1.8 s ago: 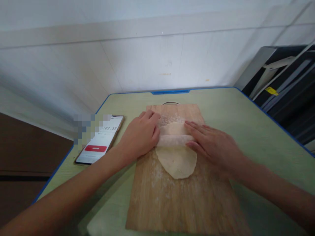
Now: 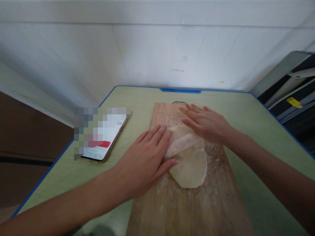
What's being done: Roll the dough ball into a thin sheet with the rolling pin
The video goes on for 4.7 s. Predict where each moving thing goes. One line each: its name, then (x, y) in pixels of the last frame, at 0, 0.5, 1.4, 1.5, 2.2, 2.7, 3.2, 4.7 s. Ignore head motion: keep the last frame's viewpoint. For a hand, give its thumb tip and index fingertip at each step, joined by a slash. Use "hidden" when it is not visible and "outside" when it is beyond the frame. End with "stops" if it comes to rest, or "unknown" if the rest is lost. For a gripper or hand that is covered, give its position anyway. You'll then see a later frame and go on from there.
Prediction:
floured wooden rolling pin: (182, 144) (187, 148) (183, 144) (181, 140) (180, 139) (178, 135) (178, 132) (177, 135)
left hand: (177, 161)/(172, 133) (178, 168)/(175, 140) (172, 155)/(170, 133) (172, 151)/(167, 130) (170, 151)/(166, 132) (168, 149)/(164, 130) (168, 148)/(162, 131) (166, 147)/(162, 129)
right hand: (184, 120)/(180, 109) (196, 128)/(189, 117) (196, 126)/(189, 114) (189, 119)/(183, 109) (191, 121)/(185, 111) (186, 118)/(183, 111) (184, 113)/(179, 106) (191, 125)/(185, 117)

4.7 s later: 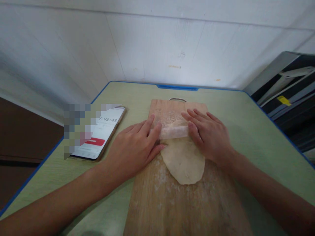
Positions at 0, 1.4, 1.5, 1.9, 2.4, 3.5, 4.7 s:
floured wooden rolling pin: (174, 132) (168, 122) (170, 125) (170, 125) (169, 125) (184, 140) (183, 139)
left hand: (164, 144)/(159, 126) (159, 134)/(153, 124) (162, 142)/(155, 125) (164, 146)/(155, 122) (163, 141)/(156, 123) (164, 136)/(161, 119) (164, 125)/(162, 114)
right hand: (189, 122)/(182, 114) (175, 105)/(171, 100) (181, 111)/(175, 107) (180, 109)/(174, 105) (180, 109)/(174, 106) (205, 140)/(196, 123) (208, 136)/(195, 121)

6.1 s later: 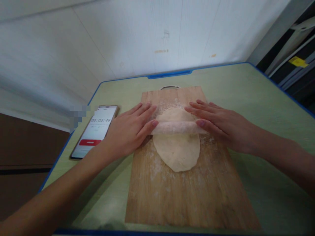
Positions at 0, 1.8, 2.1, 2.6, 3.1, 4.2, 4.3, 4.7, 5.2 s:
floured wooden rolling pin: (177, 128) (177, 125) (175, 128) (177, 130) (179, 129) (180, 136) (180, 129) (179, 130) (177, 130)
left hand: (157, 119)/(155, 108) (158, 116)/(161, 108) (153, 119)/(158, 110) (142, 105)/(150, 107) (155, 120)/(155, 108) (161, 130)/(159, 112) (159, 117)/(157, 107) (160, 117)/(158, 107) (156, 112)/(156, 108)
right hand: (196, 124)/(185, 111) (196, 123)/(184, 108) (197, 126)/(184, 114) (206, 109)/(188, 107) (205, 121)/(192, 104) (200, 135)/(189, 112) (198, 126)/(187, 106) stops

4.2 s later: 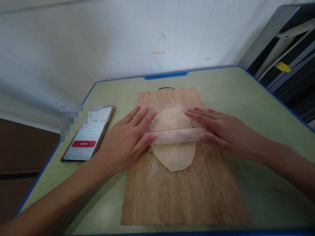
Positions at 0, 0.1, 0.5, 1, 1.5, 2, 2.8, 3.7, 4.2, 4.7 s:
floured wooden rolling pin: (176, 136) (176, 129) (175, 131) (173, 131) (174, 130) (174, 131) (173, 131) (174, 136) (174, 139) (175, 140)
left hand: (157, 131)/(155, 113) (155, 118)/(153, 107) (156, 117)/(155, 108) (152, 113)/(152, 108) (154, 113)/(151, 104) (156, 119)/(153, 107) (155, 119)/(151, 107) (156, 127)/(153, 111) stops
right hand: (195, 135)/(184, 113) (194, 126)/(182, 107) (195, 128)/(182, 109) (194, 126)/(183, 107) (194, 126)/(181, 107) (190, 129)/(182, 107) (191, 135)/(185, 118) (194, 145)/(188, 123) (190, 144)/(186, 120) (190, 141)/(184, 118)

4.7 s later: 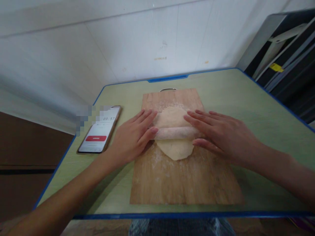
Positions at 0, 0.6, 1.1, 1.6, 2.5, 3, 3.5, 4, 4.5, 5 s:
floured wooden rolling pin: (176, 133) (177, 124) (178, 126) (179, 131) (178, 134) (177, 135) (176, 130) (176, 132) (175, 135) (175, 137)
left hand: (158, 120)/(157, 111) (161, 118)/(161, 111) (166, 125)/(164, 114) (167, 129)/(165, 114) (164, 125)/(161, 111) (162, 133)/(161, 117) (153, 109)/(154, 102) (156, 113)/(155, 107) (158, 118)/(156, 108) (159, 122)/(156, 111)
right hand: (190, 132)/(184, 114) (189, 116)/(179, 109) (187, 119)/(182, 106) (191, 128)/(185, 111) (191, 138)/(188, 115) (190, 141)/(190, 116) (199, 118)/(187, 107) (192, 119)/(179, 108) (193, 134)/(177, 115) (193, 141)/(177, 118)

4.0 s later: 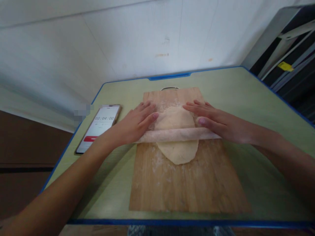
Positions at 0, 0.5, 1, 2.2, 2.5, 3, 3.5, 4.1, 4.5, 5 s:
floured wooden rolling pin: (178, 134) (177, 138) (177, 140) (178, 149) (176, 155) (177, 171) (177, 135) (176, 133) (177, 138) (175, 136)
left hand: (157, 114)/(156, 107) (159, 119)/(157, 108) (161, 124)/(157, 112) (166, 157)/(159, 126) (167, 175)/(160, 133) (169, 208)/(162, 157) (160, 118)/(161, 115) (159, 110)/(161, 114) (163, 120)/(162, 111) (162, 119)/(158, 106)
right hand: (196, 122)/(182, 108) (197, 138)/(179, 116) (197, 145)/(179, 120) (196, 165)/(186, 132) (200, 181)/(188, 143) (204, 207)/(193, 166) (197, 135)/(186, 113) (195, 132)/(180, 112) (196, 141)/(180, 116) (197, 138)/(181, 112)

